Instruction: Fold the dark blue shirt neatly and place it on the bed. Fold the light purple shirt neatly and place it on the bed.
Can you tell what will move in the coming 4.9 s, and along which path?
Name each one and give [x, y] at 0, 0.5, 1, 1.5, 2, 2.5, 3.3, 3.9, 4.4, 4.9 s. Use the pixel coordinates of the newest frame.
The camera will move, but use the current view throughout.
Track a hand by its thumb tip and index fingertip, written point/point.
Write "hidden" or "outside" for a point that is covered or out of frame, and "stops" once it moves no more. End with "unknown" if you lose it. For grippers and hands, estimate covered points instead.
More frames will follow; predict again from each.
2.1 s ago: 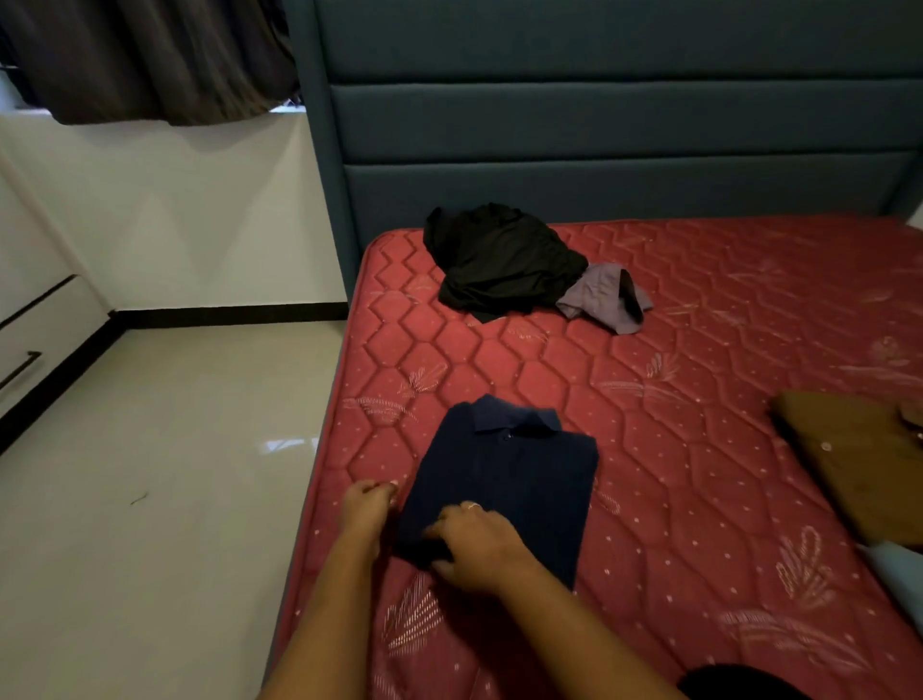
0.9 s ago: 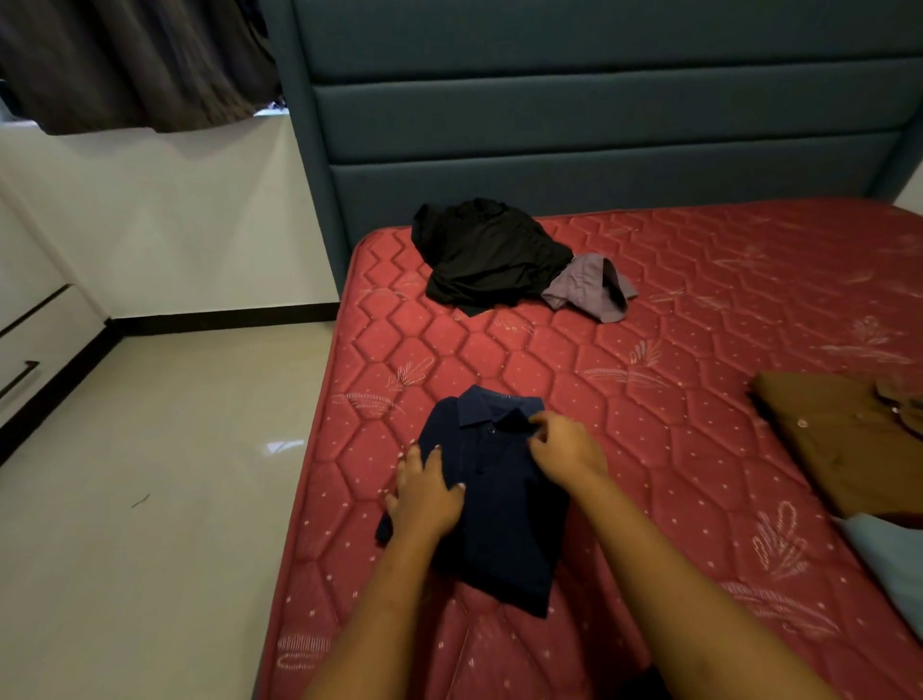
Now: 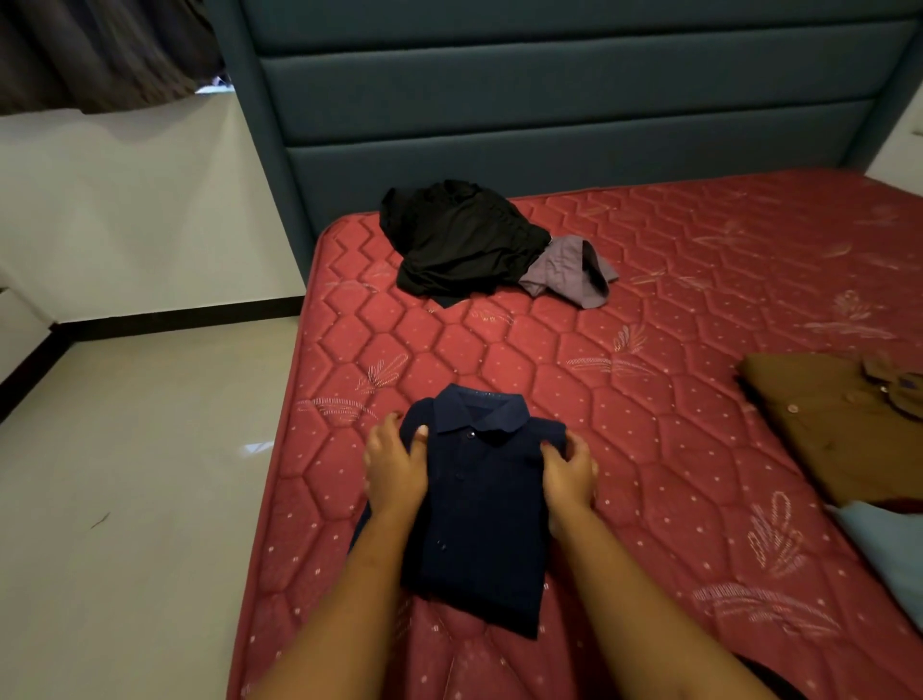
dark blue polo shirt: [470, 505] [482, 495] [706, 342] [810, 420] [825, 402] stops
light purple shirt: [568, 270] [568, 270] [568, 270] [568, 270] [568, 270] [568, 270] [550, 275] [567, 488] [476, 545] [408, 587]
black garment with white tag: [476, 248] [476, 248] [476, 248] [476, 248] [476, 248] [476, 248] [476, 248] [637, 446] [529, 435] [516, 440]
left hand: [424, 431]/[397, 415] [466, 459]/[454, 414] [694, 310]/[735, 296] [835, 454]/[845, 421] [696, 411]/[683, 364] [479, 330]/[467, 297] [525, 382]/[511, 347] [540, 423]/[476, 342] unknown
right hand: [539, 443]/[558, 430] [532, 456]/[562, 433] [826, 350]/[892, 348] [906, 456]/outside [792, 427]/[861, 386] [541, 337]/[547, 304] [531, 327]/[543, 309] [585, 342]/[573, 337] [514, 414]/[507, 356] [493, 494]/[452, 443]

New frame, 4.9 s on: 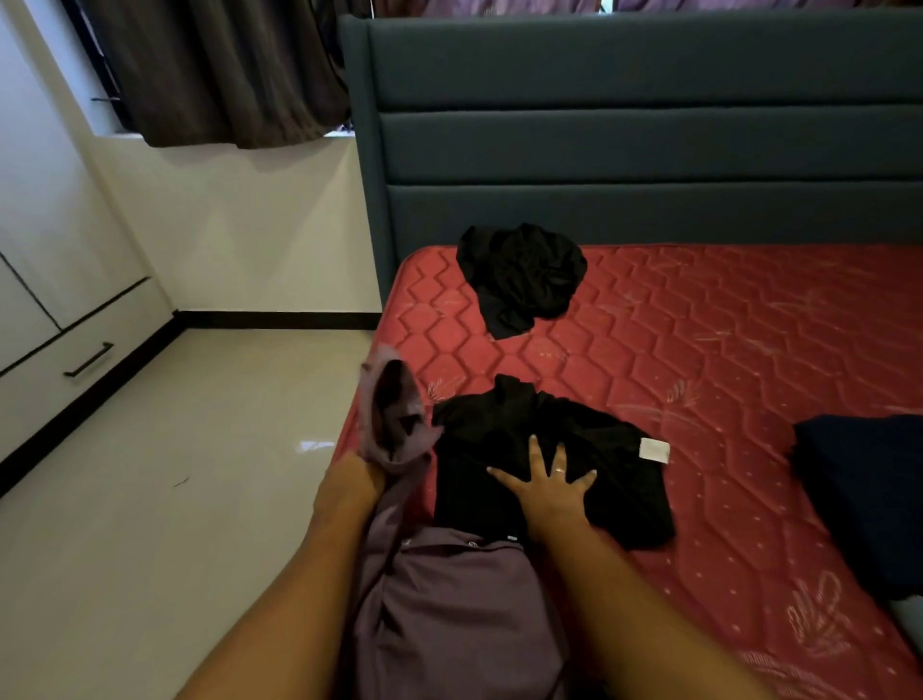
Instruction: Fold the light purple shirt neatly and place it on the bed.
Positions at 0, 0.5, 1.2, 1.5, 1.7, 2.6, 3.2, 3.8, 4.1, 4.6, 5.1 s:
light purple shirt: [440, 577] [450, 481] [519, 379] [572, 383] [592, 476] [582, 454] [572, 507] [594, 527] [568, 482] [542, 473] [546, 412]
black garment with white tag: [555, 462] [631, 312] [714, 364] stops
left hand: [395, 456]/[368, 458] [414, 377]/[416, 386] [452, 224]/[460, 191] [394, 276]/[404, 316] [435, 452]/[446, 453] [345, 394]/[361, 379] [500, 471]/[496, 446] [336, 445]/[309, 419] [507, 580]/[499, 522] [403, 487]/[402, 453] [487, 385]/[481, 387]
right hand: [528, 513]/[496, 458] [679, 273]/[687, 231] [584, 340]/[579, 318] [627, 415]/[628, 390] [636, 571]/[607, 556] [636, 512]/[630, 493] [543, 346]/[522, 331] [500, 649]/[488, 582] [519, 526]/[508, 513] [665, 517]/[686, 465] [599, 350]/[605, 318]

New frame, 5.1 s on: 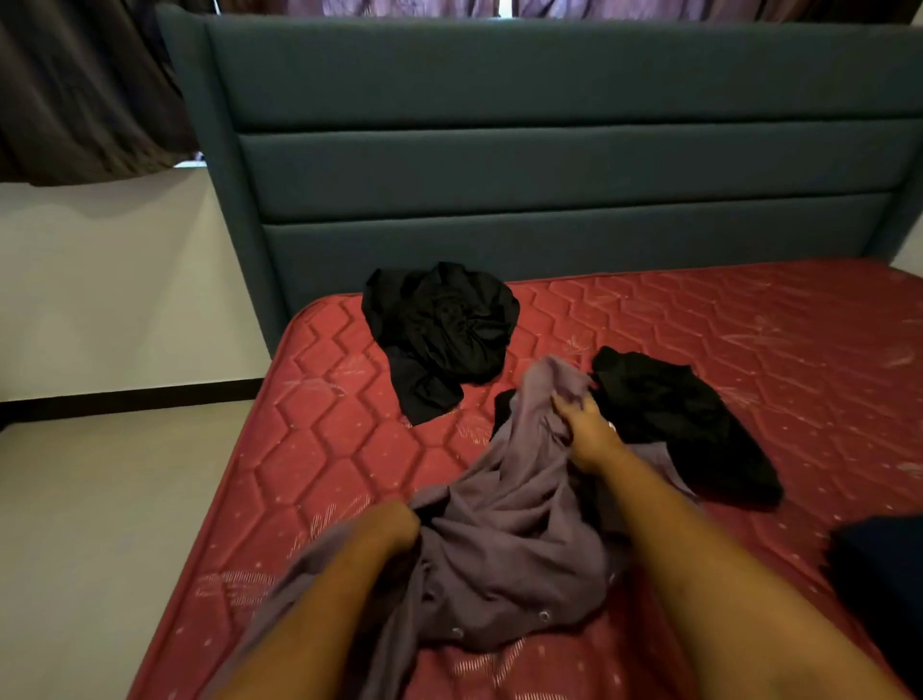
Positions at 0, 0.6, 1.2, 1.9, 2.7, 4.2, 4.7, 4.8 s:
light purple shirt: [490, 541] [531, 421] [494, 603] [488, 331] [502, 650] [514, 613] [558, 634] [554, 652]
left hand: [399, 511]/[393, 510] [364, 372]/[379, 340] outside outside outside outside/[597, 694] outside outside
right hand: [551, 433]/[552, 386] [663, 344]/[628, 309] outside outside outside outside outside outside

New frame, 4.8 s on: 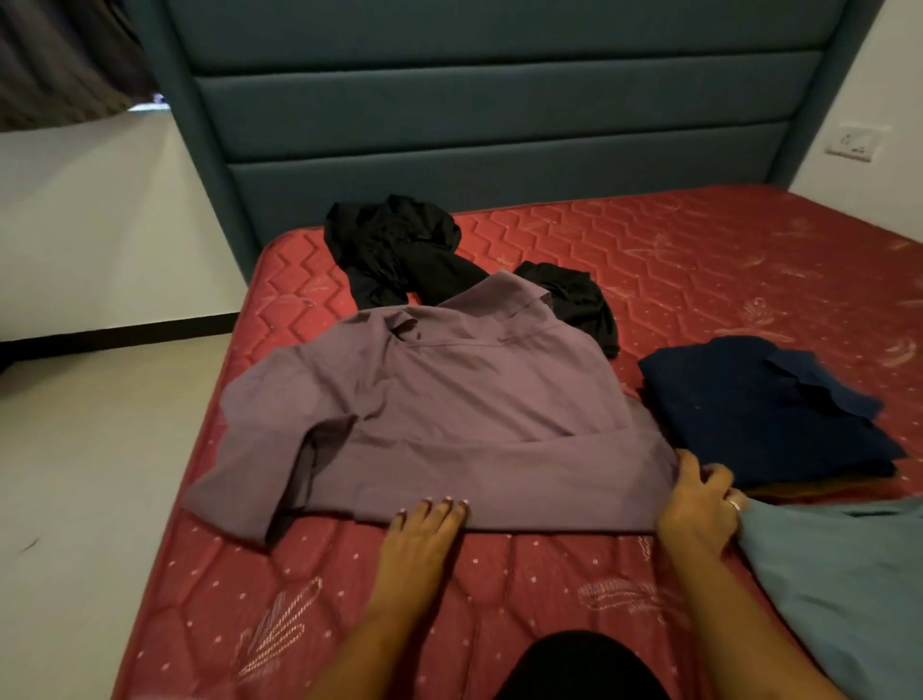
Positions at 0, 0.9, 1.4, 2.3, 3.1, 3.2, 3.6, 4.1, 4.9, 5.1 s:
light purple shirt: [447, 426] [403, 401] [403, 390] [353, 404] [399, 417] [393, 426] [405, 424] [421, 432] [424, 432] [430, 433]
left hand: [440, 555]/[458, 523] [217, 458]/[208, 459] [248, 450]/[234, 437] [84, 379]/[91, 372] [176, 493]/[157, 502] [143, 503]/[130, 508] [345, 493]/[330, 463] [400, 490]/[380, 458] [517, 546]/[514, 489] [532, 543]/[532, 487]
right hand: [685, 497]/[688, 463] [249, 454]/[253, 464] [285, 405]/[252, 394] [196, 391]/[173, 384] [270, 519]/[246, 477] [265, 522]/[233, 486] [363, 524]/[371, 496] [611, 476]/[625, 447] [657, 471]/[649, 446] [555, 475]/[552, 451]

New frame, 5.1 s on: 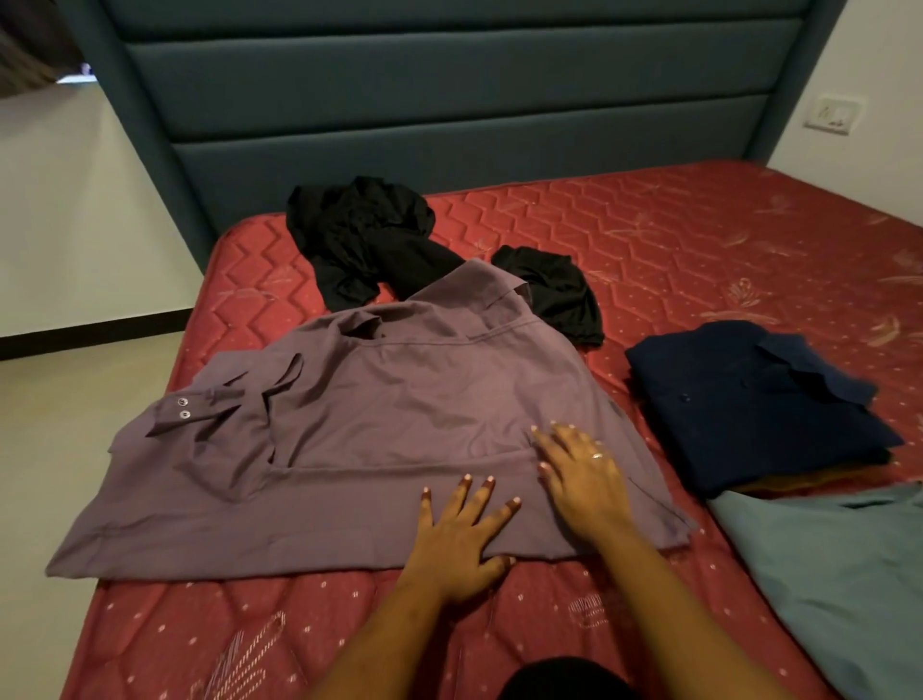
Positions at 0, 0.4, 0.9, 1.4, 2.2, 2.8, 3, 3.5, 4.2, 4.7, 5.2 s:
light purple shirt: [404, 440] [407, 441] [387, 425] [357, 414] [376, 444] [394, 444] [394, 439] [400, 436] [400, 438] [397, 438] [392, 441]
left hand: [518, 558]/[517, 495] [390, 544]/[383, 492] [181, 525]/[151, 500] [184, 528]/[168, 521] [300, 551]/[286, 548] [317, 545]/[303, 536] [344, 554]/[335, 527] [515, 539]/[517, 508] [352, 512]/[333, 467] [312, 527]/[272, 492] [186, 554]/[149, 526]
right hand: [541, 479]/[537, 453] [570, 449]/[584, 416] [207, 428]/[176, 384] [215, 389]/[211, 383] [569, 375]/[537, 412] [594, 450]/[574, 462] [608, 448]/[592, 461] [591, 489]/[594, 442] [364, 496]/[378, 453] [540, 464]/[574, 435] [184, 548]/[200, 494]

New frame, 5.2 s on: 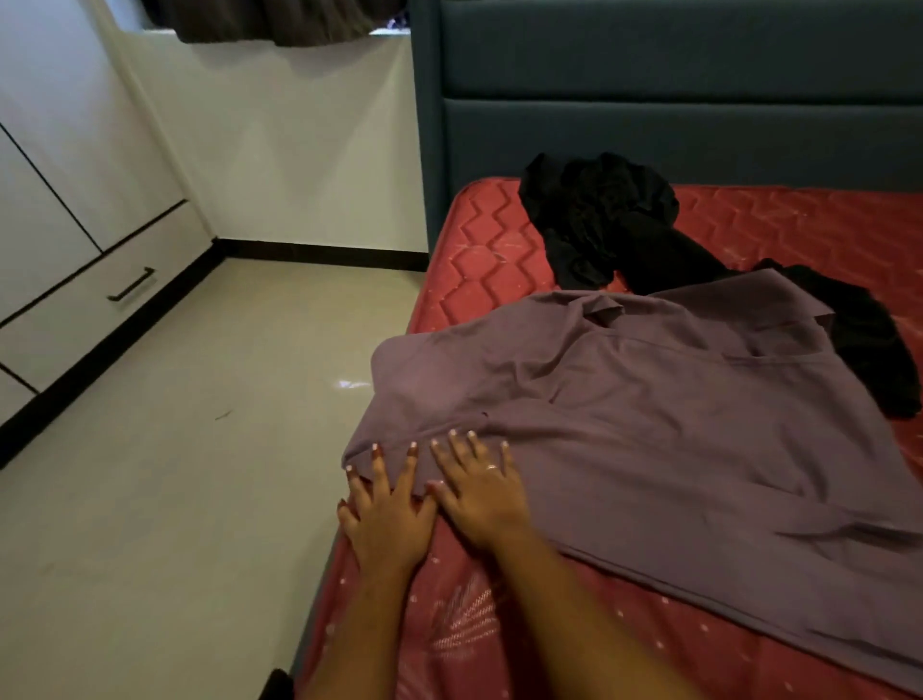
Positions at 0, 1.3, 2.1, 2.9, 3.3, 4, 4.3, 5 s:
light purple shirt: [649, 447] [639, 446] [661, 460] [693, 570] [621, 492] [538, 476] [560, 476] [615, 515]
left hand: [433, 479]/[403, 441] [478, 544]/[469, 484] [512, 537]/[546, 490] [528, 642]/[501, 590] [362, 455]/[348, 451] [327, 416]/[322, 410] [399, 427]/[395, 404] [568, 397]/[570, 371]
right hand: [440, 474]/[445, 429] [715, 599]/[673, 515] outside/[884, 603] [835, 678]/[790, 623] [501, 396]/[469, 390] [380, 423]/[394, 389] [396, 430]/[396, 393] [704, 436]/[707, 406]

